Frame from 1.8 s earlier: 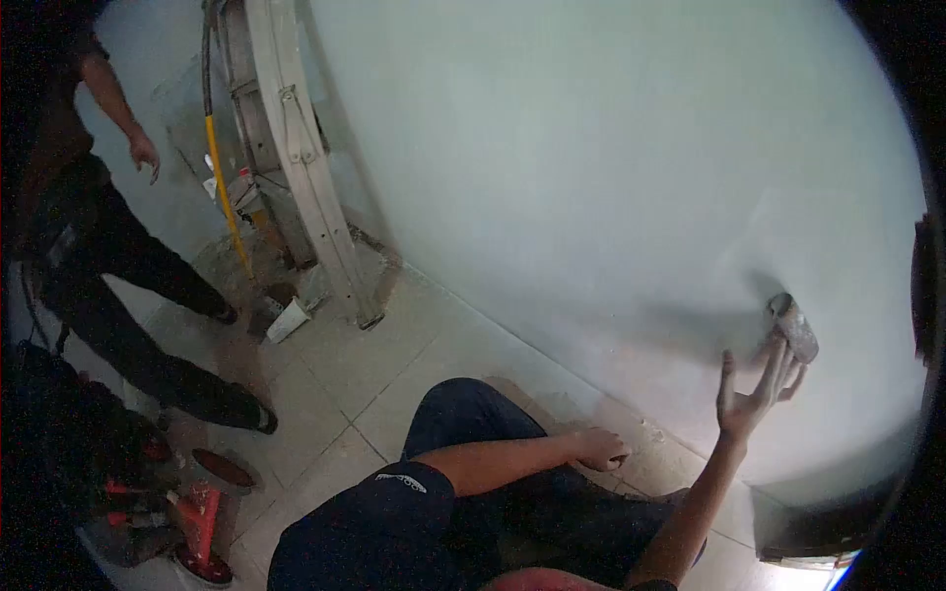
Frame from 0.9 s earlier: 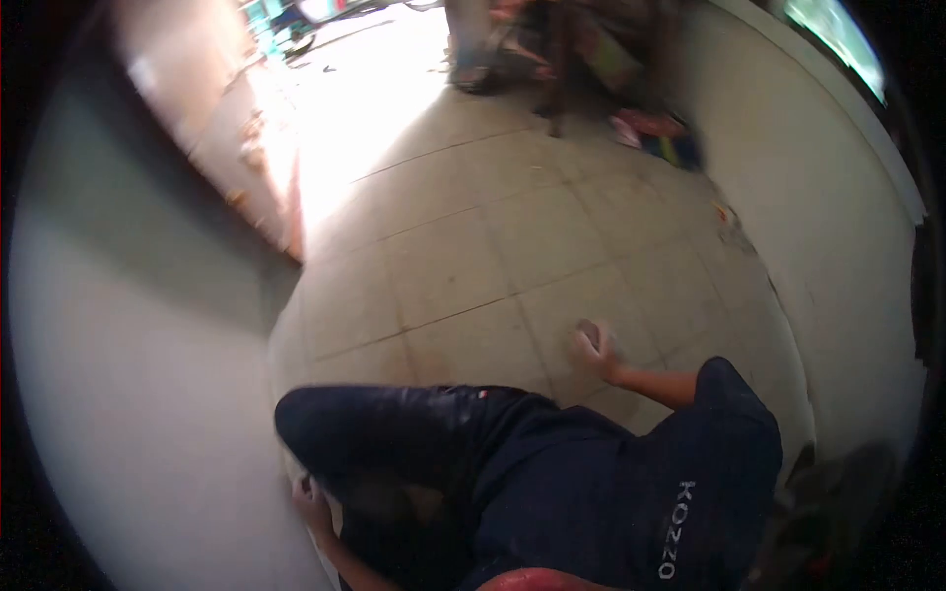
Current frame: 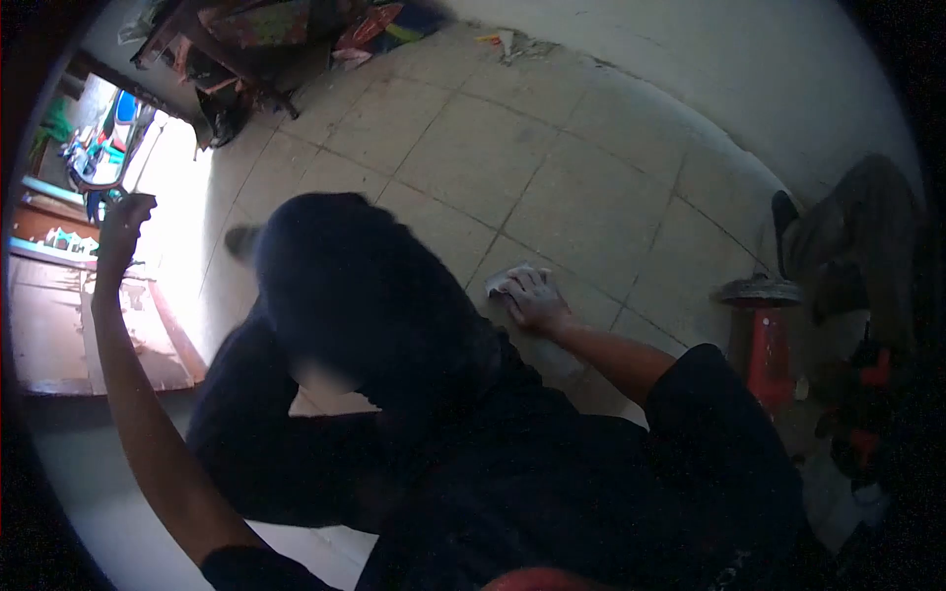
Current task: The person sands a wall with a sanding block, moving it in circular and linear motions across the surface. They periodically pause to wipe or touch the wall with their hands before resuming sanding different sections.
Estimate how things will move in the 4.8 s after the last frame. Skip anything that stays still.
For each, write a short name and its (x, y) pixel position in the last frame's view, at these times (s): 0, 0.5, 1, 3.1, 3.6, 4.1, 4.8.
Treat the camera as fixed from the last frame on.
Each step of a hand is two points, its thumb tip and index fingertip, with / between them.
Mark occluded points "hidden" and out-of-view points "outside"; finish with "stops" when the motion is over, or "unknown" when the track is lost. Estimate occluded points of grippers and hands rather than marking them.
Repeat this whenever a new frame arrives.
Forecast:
gray sandpaper pad: (511, 282) (580, 332) hidden outside outside outside outside
left hand: (148, 202)/(151, 197) (305, 123)/(308, 118) (337, 266)/(336, 263) (554, 58)/(560, 58) (558, 59)/(559, 62) (558, 66)/(561, 67) (546, 72)/(554, 73)
right hand: (509, 301)/(507, 282) (545, 331)/(558, 310) (566, 360)/(585, 341) outside outside outside outside

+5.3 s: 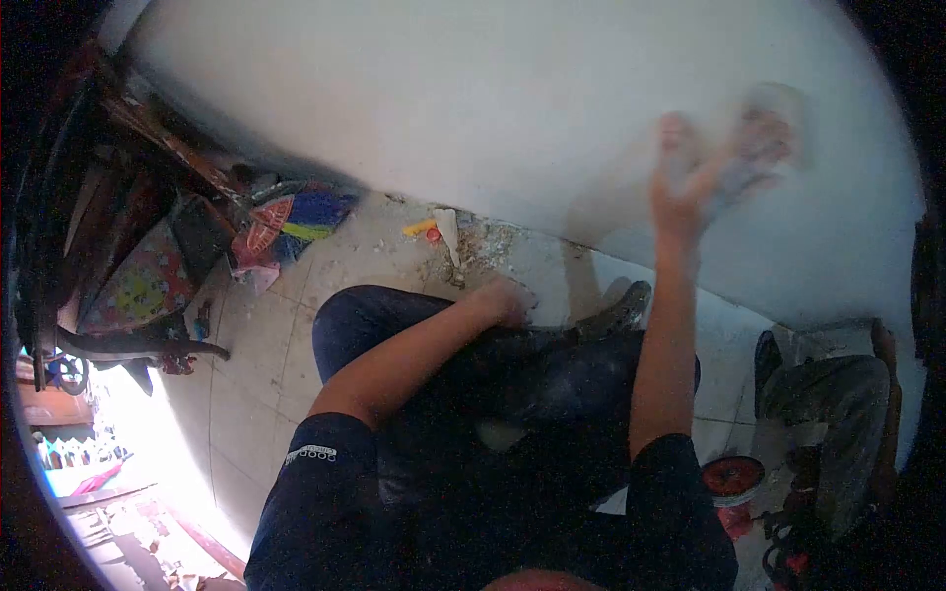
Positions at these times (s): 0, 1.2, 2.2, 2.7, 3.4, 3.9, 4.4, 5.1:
gray sandpaper pad: (769, 124) (744, 131) (815, 146) (776, 130) (740, 139) (775, 144) (807, 162) (787, 152)
left hand: (520, 315)/(524, 300) (520, 317)/(518, 301) (557, 320)/(554, 303) (558, 317)/(556, 301) (554, 318)/(551, 304) (550, 324)/(549, 306) (536, 315)/(539, 303) (536, 309)/(536, 296)
right hand: (656, 118)/(758, 107) (675, 138)/(733, 117) (747, 139)/(817, 148) (706, 147)/(784, 137) (704, 164)/(766, 148) (738, 166)/(789, 149) (753, 176)/(757, 160) (685, 149)/(779, 151)

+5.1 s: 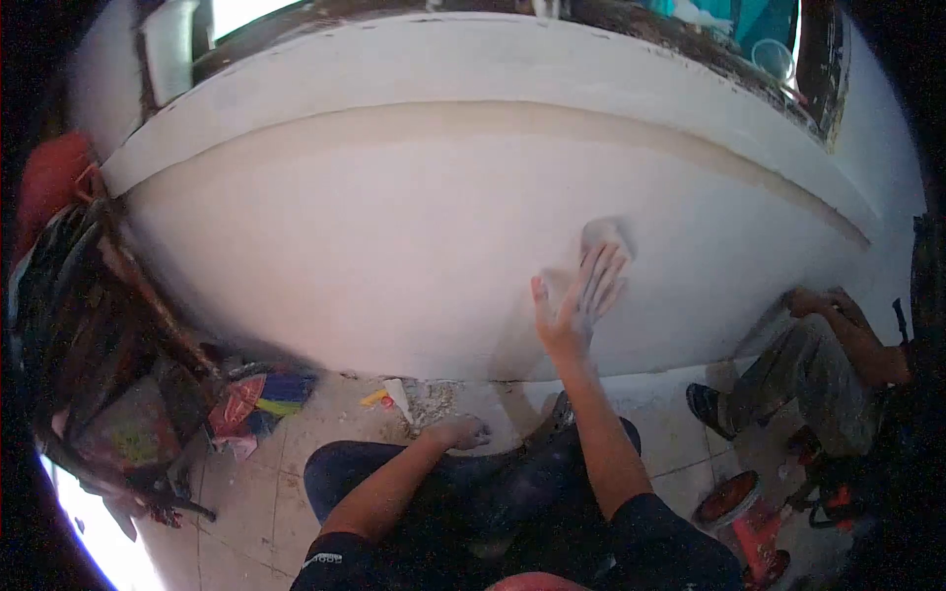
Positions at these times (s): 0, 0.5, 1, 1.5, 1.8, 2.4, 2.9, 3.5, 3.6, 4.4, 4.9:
gray sandpaper pad: (608, 242) (636, 200) (612, 226) (601, 236) (601, 237) (601, 238) (600, 239) (599, 241) (600, 241) (595, 254) (578, 245)
left hand: (487, 437)/(484, 429) (472, 403)/(473, 390) outside (277, 4)/(278, 1) (277, 5)/(277, 2) (275, 5)/(277, 2) (267, 8)/outside (266, 8)/outside (265, 9)/outside (510, 441)/(510, 436) (506, 444)/(507, 441)
right hand: (538, 279)/(602, 245) (563, 242)/(634, 199) (553, 252)/(612, 220) (551, 262)/(602, 231) unknown

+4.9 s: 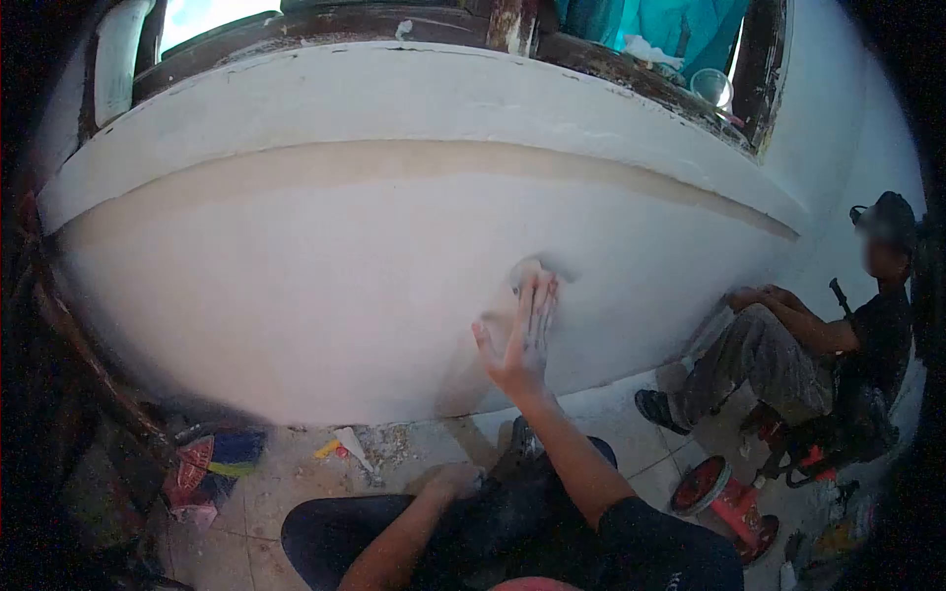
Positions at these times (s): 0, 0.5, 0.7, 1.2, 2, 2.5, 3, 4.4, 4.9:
gray sandpaper pad: (535, 281) (537, 265) (587, 269) (593, 279) (553, 257) (570, 260) (568, 256) (574, 265) (571, 264)
left hand: (474, 478)/(474, 475) (476, 478)/(475, 474) (472, 479)/(472, 473) (484, 478)/(482, 473) (481, 476)/(473, 474) (436, 551)/(428, 532) outside (310, 342)/(304, 282) (308, 351)/(313, 292)
right hand: (487, 316)/(544, 271) (483, 307)/(546, 262) (530, 298)/(589, 267) (526, 307)/(578, 274) (476, 302)/(542, 250) (506, 323)/(569, 257) (511, 322)/(565, 253) (528, 340)/(561, 256) (537, 343)/(561, 262)

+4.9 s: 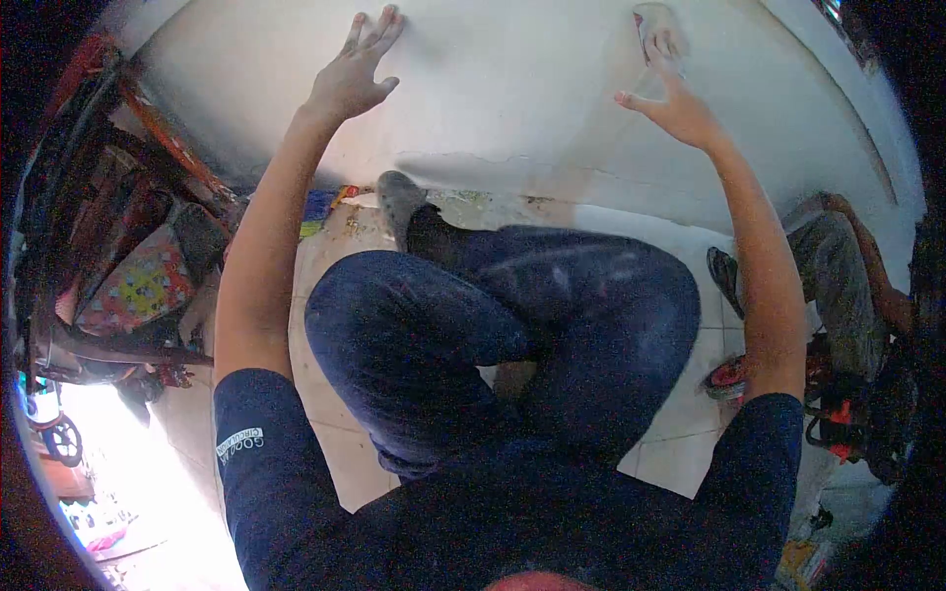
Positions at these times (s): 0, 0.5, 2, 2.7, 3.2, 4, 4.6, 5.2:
gray sandpaper pad: (658, 31) (661, 39) (666, 31) (686, 53) (673, 52) (700, 43) (650, 72) (724, 71)
left hand: (396, 71)/(410, 13) (404, 75)/(410, 12) (380, 176)/(373, 109) (428, 199)/(435, 167) (551, 242)/(560, 230) (544, 261)/(540, 258) stops
right hand: (619, 90)/(650, 31) (619, 92)/(648, 32) (623, 94)/(658, 28) (641, 78)/(690, 32) (617, 70)/(674, 38) (620, 49)/(678, 41) (605, 77)/(657, 61) (648, 72)/(701, 70)

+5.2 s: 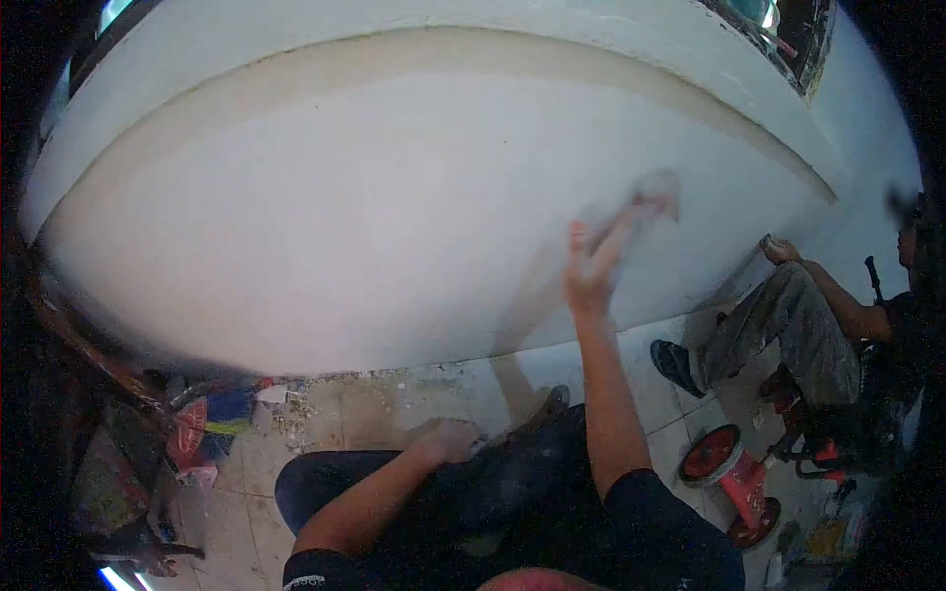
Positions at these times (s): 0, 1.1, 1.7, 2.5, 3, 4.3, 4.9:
gray sandpaper pad: (656, 197) (565, 226) (647, 195) (587, 223) (609, 207) (610, 189) (621, 190)
right hand: (559, 228)/(626, 201) (500, 261)/(571, 218) (539, 211)/(621, 193) (498, 252)/(583, 217) (507, 230)/(607, 208) (516, 226)/(602, 190) (537, 228)/(620, 199)

